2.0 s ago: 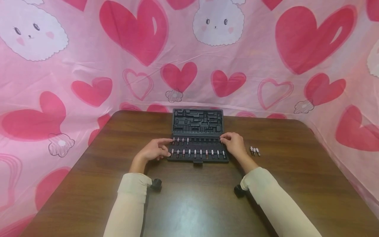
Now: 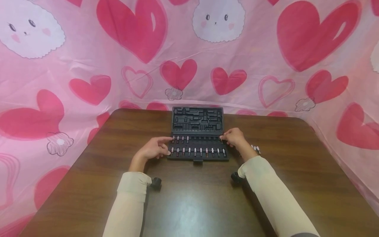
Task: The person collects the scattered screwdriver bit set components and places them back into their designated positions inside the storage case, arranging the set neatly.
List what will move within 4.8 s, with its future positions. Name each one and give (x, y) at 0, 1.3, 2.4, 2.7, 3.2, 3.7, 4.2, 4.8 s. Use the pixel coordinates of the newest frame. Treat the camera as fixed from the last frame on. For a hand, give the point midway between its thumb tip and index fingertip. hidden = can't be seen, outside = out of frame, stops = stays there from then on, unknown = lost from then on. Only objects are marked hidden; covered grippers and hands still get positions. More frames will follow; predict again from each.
silver socket bit: hidden hidden (241, 153) (240, 155) (240, 151) (229, 142) (220, 137) (217, 138)
right hand: (223, 138) (225, 137) (244, 153) (244, 156) (241, 153) (230, 144) (220, 139) (217, 138)

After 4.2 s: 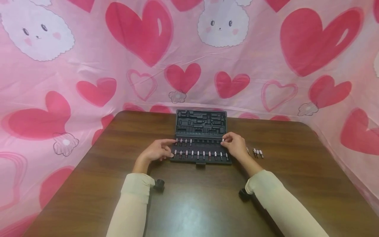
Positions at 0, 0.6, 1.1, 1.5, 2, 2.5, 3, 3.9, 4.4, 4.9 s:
right hand: (223, 142) (220, 141) (221, 140) (221, 141) (221, 141) (222, 141) (222, 141) (223, 141) (232, 140) (248, 140)

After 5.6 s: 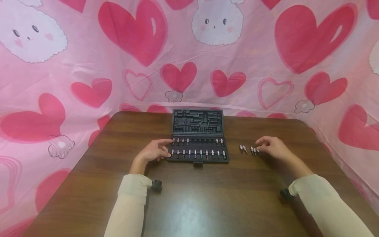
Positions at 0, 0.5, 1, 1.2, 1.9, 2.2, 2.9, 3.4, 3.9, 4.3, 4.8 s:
silver socket bit: (258, 151) (258, 151) (259, 150) (259, 150) (253, 144) (245, 141) (224, 139) (217, 138) (214, 139) stops
right hand: (259, 147) (260, 152) (261, 151) (261, 151) (254, 145) (246, 142) (225, 140) (218, 139) (214, 140) (212, 142) (213, 139)

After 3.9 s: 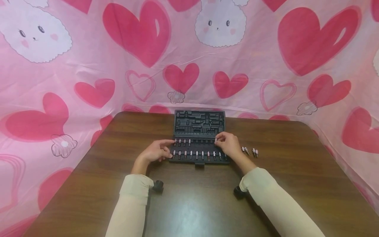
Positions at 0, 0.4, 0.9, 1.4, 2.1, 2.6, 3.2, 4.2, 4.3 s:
right hand: (216, 141) (214, 143) (215, 140) (215, 141) (216, 140) (223, 139) (242, 140) (258, 151) (258, 151)

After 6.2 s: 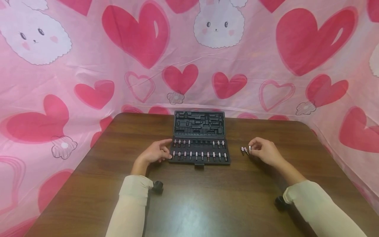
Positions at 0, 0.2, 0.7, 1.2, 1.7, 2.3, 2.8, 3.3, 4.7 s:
silver socket bit: (250, 149) (246, 148) (232, 145) (222, 143) (215, 142) (210, 141) stops
right hand: (251, 150) (247, 149) (233, 146) (223, 144) (215, 143) (210, 143) (209, 140) (210, 142) (218, 140)

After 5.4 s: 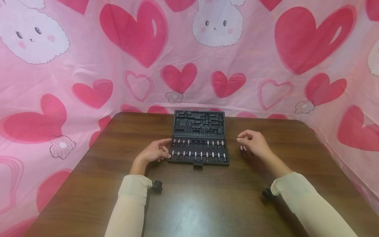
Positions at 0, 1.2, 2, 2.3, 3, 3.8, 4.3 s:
silver socket bit: hidden (252, 150) (252, 150) (252, 149) (244, 142) (224, 140) (213, 141)
right hand: (239, 139) (254, 150) (253, 151) (252, 151) (245, 142) (224, 140) (213, 141)

